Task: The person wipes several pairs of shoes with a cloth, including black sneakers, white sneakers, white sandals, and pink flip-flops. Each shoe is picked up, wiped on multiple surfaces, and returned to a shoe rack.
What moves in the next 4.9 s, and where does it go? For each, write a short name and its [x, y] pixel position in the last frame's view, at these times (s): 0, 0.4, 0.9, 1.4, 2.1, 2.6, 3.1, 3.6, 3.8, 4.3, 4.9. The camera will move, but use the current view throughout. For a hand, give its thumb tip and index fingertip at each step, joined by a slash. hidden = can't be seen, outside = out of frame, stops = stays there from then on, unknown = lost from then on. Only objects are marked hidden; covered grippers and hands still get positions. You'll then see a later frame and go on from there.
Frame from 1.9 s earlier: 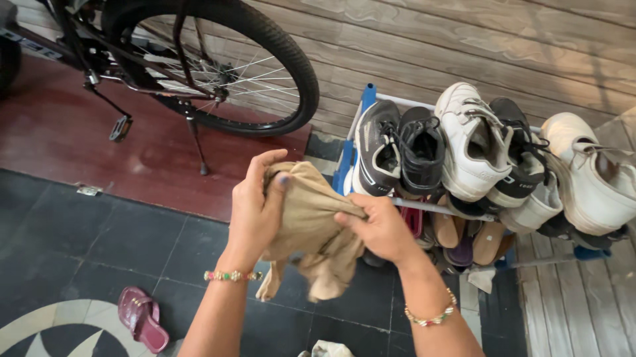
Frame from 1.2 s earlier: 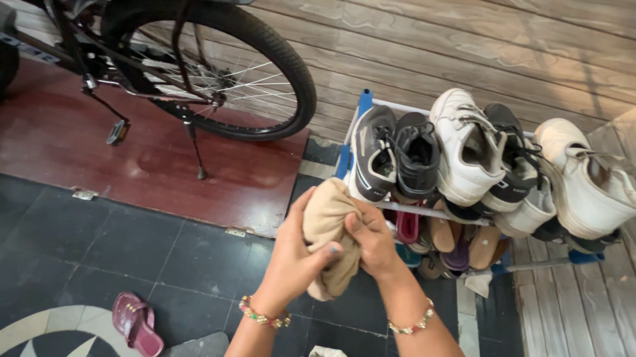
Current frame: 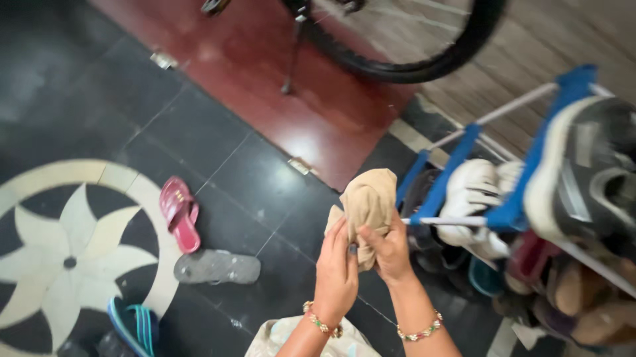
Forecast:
beige cloth: [368, 210] [233, 223] [235, 241] [257, 217] [486, 252] outside outside outside outside outside outside
dark pink beaded flip-flop: [180, 213] [180, 213] [189, 215] [230, 178] [476, 203] outside outside outside outside outside outside
left hand: [350, 251]/[349, 221] [215, 247]/[206, 234] [206, 244]/[185, 241] [239, 216]/[237, 206] [449, 243]/[450, 209] outside outside outside outside outside outside
right hand: [362, 228]/[367, 198] [232, 239]/[233, 217] [191, 243]/[197, 224] [267, 233]/[255, 212] [483, 307]/[494, 259] outside outside outside outside outside outside

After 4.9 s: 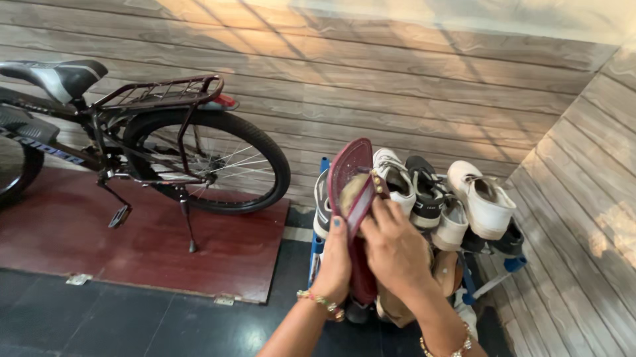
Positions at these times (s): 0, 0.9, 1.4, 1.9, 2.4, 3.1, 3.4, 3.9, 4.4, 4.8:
beige cloth: [358, 198] [364, 203] [343, 197] [346, 191] [308, 230] [361, 274] [290, 254] [318, 212] [303, 213] [320, 223]
dark pink beaded flip-flop: [354, 213] [348, 248] [336, 251] [319, 247] [308, 241] [301, 244] [287, 233] [284, 247] [288, 243] [281, 248]
left hand: [337, 219]/[361, 208] [348, 254]/[340, 221] [332, 247]/[332, 223] [304, 249]/[303, 220] [285, 233]/[313, 222] [281, 239]/[296, 227] [269, 237]/[301, 232] [273, 243]/[286, 231] [288, 245]/[284, 221] [272, 247]/[273, 225]
right hand: [372, 235]/[362, 215] [359, 217]/[354, 186] [353, 227]/[340, 203] [364, 208]/[346, 193] [318, 260]/[305, 246] [373, 225]/[359, 211] [308, 274]/[280, 248] [328, 221]/[303, 201] [311, 218]/[299, 190] [330, 200]/[307, 180]

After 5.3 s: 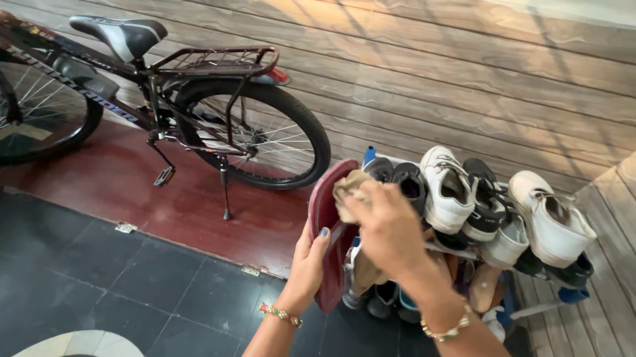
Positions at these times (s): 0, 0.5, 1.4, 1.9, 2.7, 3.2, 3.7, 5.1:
beige cloth: [353, 198] [337, 189] [349, 220] [352, 305] [364, 205] [346, 248] [299, 221] [302, 206]
dark pink beaded flip-flop: [332, 233] [326, 245] [314, 214] [320, 214] [307, 214] [295, 214] [293, 215] [294, 222]
left hand: [325, 233]/[327, 210] [304, 226]/[332, 217] [280, 204]/[324, 197] [300, 219]/[321, 203] [282, 204]/[317, 201] [274, 209]/[309, 205] [273, 224]/[303, 209] [279, 225]/[289, 200]
right hand: [367, 213]/[348, 196] [340, 234]/[323, 206] [370, 242]/[345, 211] [338, 233]/[338, 208] [373, 215]/[349, 188] [360, 230]/[338, 201] [300, 225]/[294, 197] [309, 224]/[288, 189]

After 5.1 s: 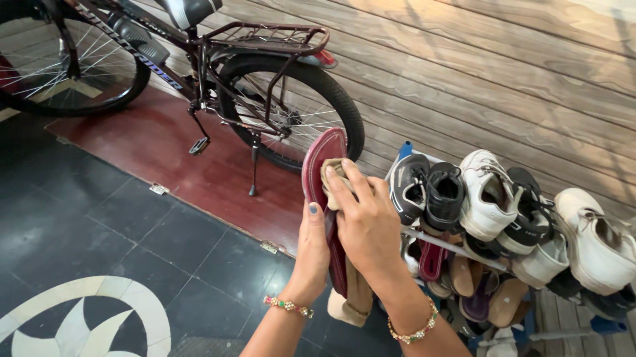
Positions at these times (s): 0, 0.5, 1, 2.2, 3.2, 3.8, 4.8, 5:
beige cloth: [338, 188] [345, 193] [331, 220] [430, 246] [389, 221] [350, 219] [380, 207] [364, 208]
dark pink beaded flip-flop: [326, 203] [329, 202] [322, 207] [333, 221] [325, 217] [324, 211] [323, 232] [329, 241]
left hand: [312, 203]/[323, 181] [310, 202]/[336, 188] [297, 203]/[334, 200] [322, 211]/[332, 201] [308, 210]/[325, 202] [291, 202]/[327, 195] [299, 215]/[328, 217] [311, 224]/[324, 215]
right hand: [341, 207]/[328, 168] [357, 208]/[341, 177] [340, 233]/[323, 207] [442, 223]/[420, 195] [402, 204]/[380, 175] [357, 230]/[344, 205] [395, 211]/[374, 186] [376, 214]/[354, 195]

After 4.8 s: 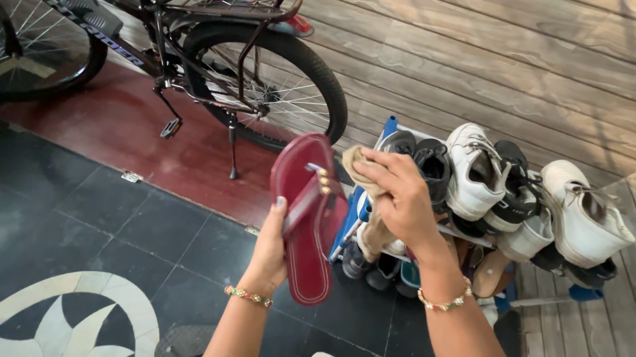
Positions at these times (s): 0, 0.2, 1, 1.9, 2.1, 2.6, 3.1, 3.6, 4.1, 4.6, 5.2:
beige cloth: [366, 188] [348, 190] [359, 189] [348, 214] [342, 211] [374, 288] [398, 280] [519, 302] outside [412, 324] [377, 278]
dark pink beaded flip-flop: [307, 216] [313, 225] [311, 215] [333, 202] [326, 195] [309, 168] [405, 173] [591, 218] [562, 314] [431, 247] [398, 227]
left hand: [281, 200]/[312, 200] [294, 209]/[308, 198] [288, 203]/[301, 192] [303, 191]/[329, 185] [294, 184]/[319, 179] [268, 168]/[298, 157] [354, 167]/[373, 160] [520, 236]/[518, 221] [514, 345]/[513, 327] [405, 263]/[406, 257] [373, 243]/[365, 230]
right hand: [381, 191]/[358, 167] [362, 195]/[338, 176] [378, 185]/[356, 162] [356, 220]/[343, 201] [342, 236]/[329, 220] [360, 242]/[369, 207] [397, 246]/[443, 201] [547, 280]/[583, 264] outside [422, 302]/[432, 278] [385, 253]/[397, 234]

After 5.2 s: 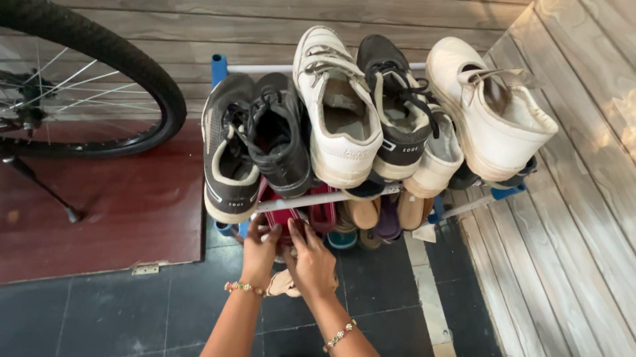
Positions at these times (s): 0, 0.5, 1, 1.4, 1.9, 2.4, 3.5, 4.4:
beige cloth: [284, 284] [285, 274] [279, 309] [213, 323] [130, 345] outside [85, 354] outside
dark pink beaded flip-flop: [283, 213] [282, 206] [261, 213] stops
left hand: [277, 229]/[264, 215] [277, 229]/[267, 214] [260, 285]/[259, 260] [208, 323]/[192, 294] [91, 321]/[95, 310] [16, 329]/[36, 314] outside/[53, 344] outside
right hand: [285, 246]/[290, 218] [284, 243]/[289, 211] [265, 282]/[284, 272] [196, 322]/[203, 299] [150, 295]/[130, 288] [128, 336]/[133, 320] [90, 338]/[88, 313] outside/[148, 352]

